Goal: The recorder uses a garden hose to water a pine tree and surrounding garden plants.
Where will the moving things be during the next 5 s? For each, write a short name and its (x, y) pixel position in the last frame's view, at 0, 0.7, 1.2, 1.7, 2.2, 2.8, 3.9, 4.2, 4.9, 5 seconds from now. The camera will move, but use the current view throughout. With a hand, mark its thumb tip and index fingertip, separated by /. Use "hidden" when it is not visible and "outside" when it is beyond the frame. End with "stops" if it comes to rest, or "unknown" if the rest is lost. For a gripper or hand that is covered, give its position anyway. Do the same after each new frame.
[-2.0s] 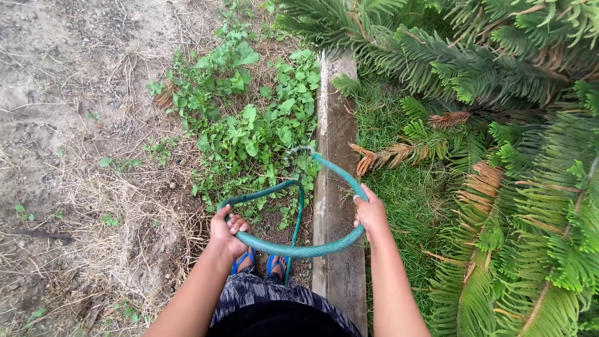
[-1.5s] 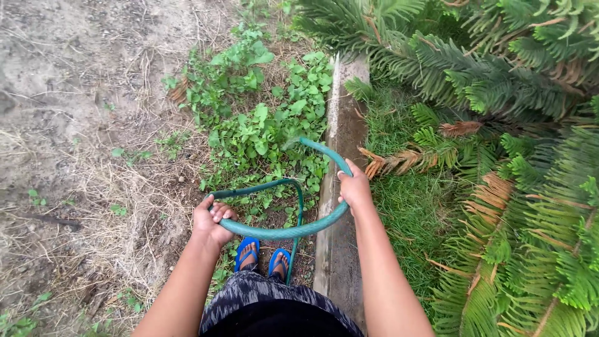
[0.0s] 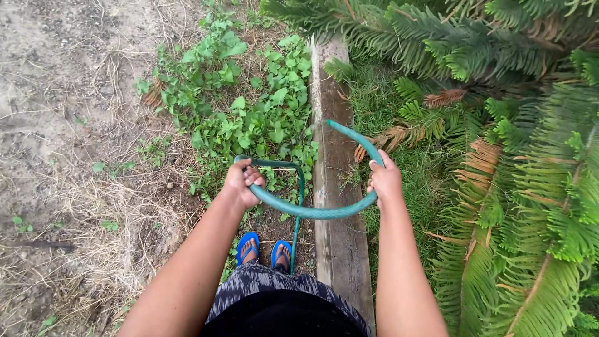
green garden hose: (314, 213) (318, 220) (306, 235) (280, 255) (292, 249) (348, 241) (303, 201) (291, 196) (263, 187) (263, 179)
left hand: (250, 158)/(244, 170) (248, 169)/(243, 180) (239, 188)/(234, 200) (210, 217)/(206, 231) (223, 204)/(218, 217) (279, 188)/(273, 200) (227, 182)/(224, 196) (214, 197)/(213, 210) (194, 171)/(190, 181) (187, 161)/(183, 170)
right hand: (371, 162)/(378, 150) (372, 172)/(381, 160) (353, 185)/(358, 175) (317, 193)/(318, 180) (335, 183)/(338, 168) (426, 175)/(440, 159) (345, 111)/(352, 95) (311, 102)/(314, 84) (288, 100)/(292, 80) (289, 97)/(293, 77)

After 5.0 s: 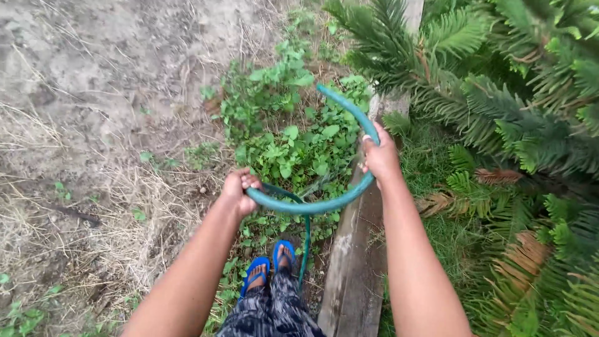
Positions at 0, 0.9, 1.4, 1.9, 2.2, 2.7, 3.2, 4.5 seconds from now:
green garden hose: (314, 208) (306, 181) (314, 202) (317, 225) (315, 244) (324, 261) (290, 272) (287, 279)
left hand: (248, 167)/(242, 175) (241, 179)/(254, 179) (305, 219)/(285, 212) (291, 250)/(283, 251) (287, 261)/(276, 260) (255, 261)/(252, 260) (238, 277)/(232, 274) (234, 283)/(223, 284)
right hand: (365, 139)/(373, 121) (334, 115)/(345, 98) (326, 135)/(336, 116) (329, 159)/(337, 142) (332, 172)/(339, 156) (365, 188)/(373, 174) (314, 191)/(318, 175) (314, 203)/(317, 190)

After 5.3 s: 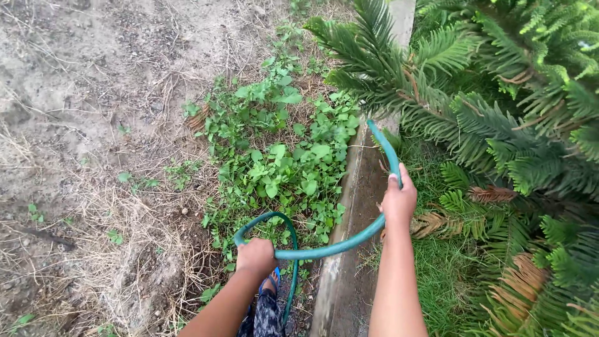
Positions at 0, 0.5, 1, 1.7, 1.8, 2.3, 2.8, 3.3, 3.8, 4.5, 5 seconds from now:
green garden hose: (332, 249) (336, 244) (326, 253) (302, 241) (299, 236) (305, 204) (301, 219) (294, 232) (293, 261) (283, 303) (288, 303)
left hand: (272, 258)/(268, 254) (276, 258)/(272, 254) (265, 268)/(262, 265) (260, 272)/(253, 269) (258, 267)/(252, 264) (265, 243)/(263, 242) (261, 260)/(257, 259) (258, 268)/(254, 271) (255, 284)/(249, 292) (233, 325)/(229, 323) (233, 309)/(226, 314)
right hand: (393, 176)/(401, 164) (393, 169)/(402, 157) (378, 183)/(386, 174) (323, 151)/(328, 136) (317, 142)/(322, 126) (321, 100)/(326, 82) (305, 122)/(307, 107) (287, 139)/(287, 122) (285, 169)/(285, 153) (292, 213)/(292, 196) (322, 222)/(325, 209)

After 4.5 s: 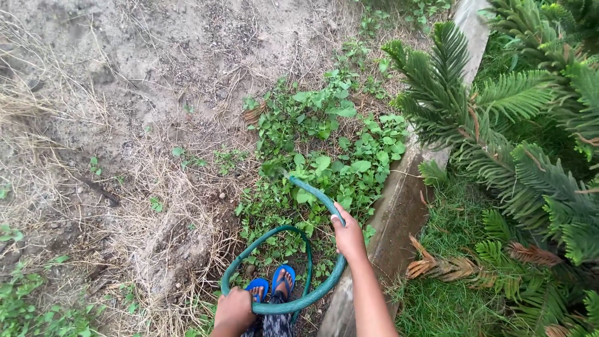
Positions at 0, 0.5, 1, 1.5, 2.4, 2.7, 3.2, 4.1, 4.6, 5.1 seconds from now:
green garden hose: (304, 301) (307, 303) (296, 321) outside outside outside outside outside outside outside
left hand: (250, 309)/(246, 306) (253, 294)/(246, 297) (239, 293)/(236, 292) (207, 312)/(204, 308) outside outside outside outside outside outside
right hand: (333, 217)/(336, 202) (358, 234)/(362, 223) (369, 277)/(376, 271) (324, 284)/(330, 273) (321, 330)/(324, 316) (301, 328)/(307, 311) (279, 335)/(287, 316) outside outside outside

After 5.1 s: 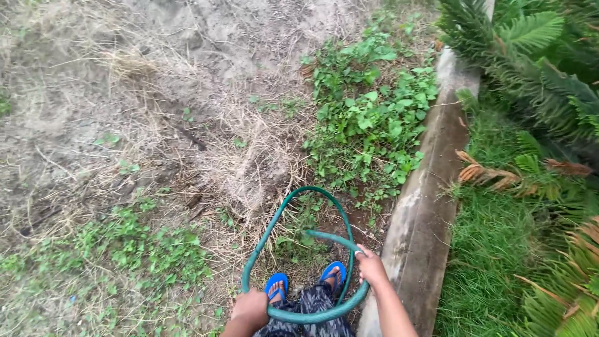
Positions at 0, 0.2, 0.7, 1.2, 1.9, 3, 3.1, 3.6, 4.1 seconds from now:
green garden hose: (314, 317) (313, 317) (313, 322) (330, 318) (321, 316) (373, 273) (375, 269) (358, 252) (378, 266)
left hand: (263, 311)/(259, 306) (265, 309)/(259, 306) (265, 313)/(261, 311) (261, 305)/(260, 302) (267, 302)/(264, 298) (318, 259)/(316, 254) (318, 256)/(316, 251) (306, 248)/(301, 244) (320, 251)/(316, 248)
right hand: (356, 252)/(357, 244) (358, 253)/(358, 243) (356, 258)/(356, 249) (360, 259)/(361, 249) (385, 261)/(391, 251) (449, 234)/(458, 227) (447, 229)/(456, 222) (420, 188)/(425, 178) (448, 221)/(457, 214)

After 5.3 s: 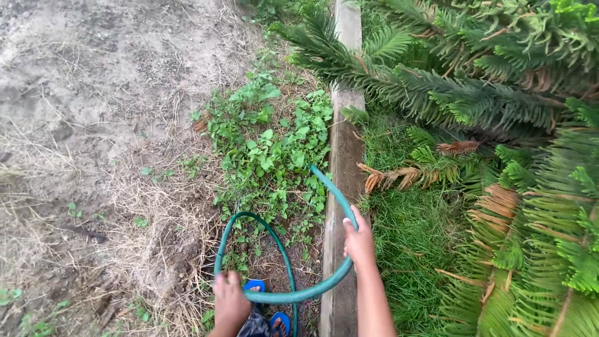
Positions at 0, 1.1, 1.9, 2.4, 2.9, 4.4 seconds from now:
green garden hose: (304, 294) (307, 240) (332, 254) (295, 239) (284, 244) (297, 226)
left hand: (249, 290)/(235, 280) (272, 251)/(264, 242) (259, 221)/(264, 226) (234, 132)/(234, 130) (225, 159)/(223, 155) (273, 239)/(268, 244)
right hand: (345, 221)/(352, 206) (339, 171)/(347, 162) (385, 143)/(388, 130) (369, 168)/(377, 158) (348, 163)/(354, 151) (319, 158)/(330, 145)

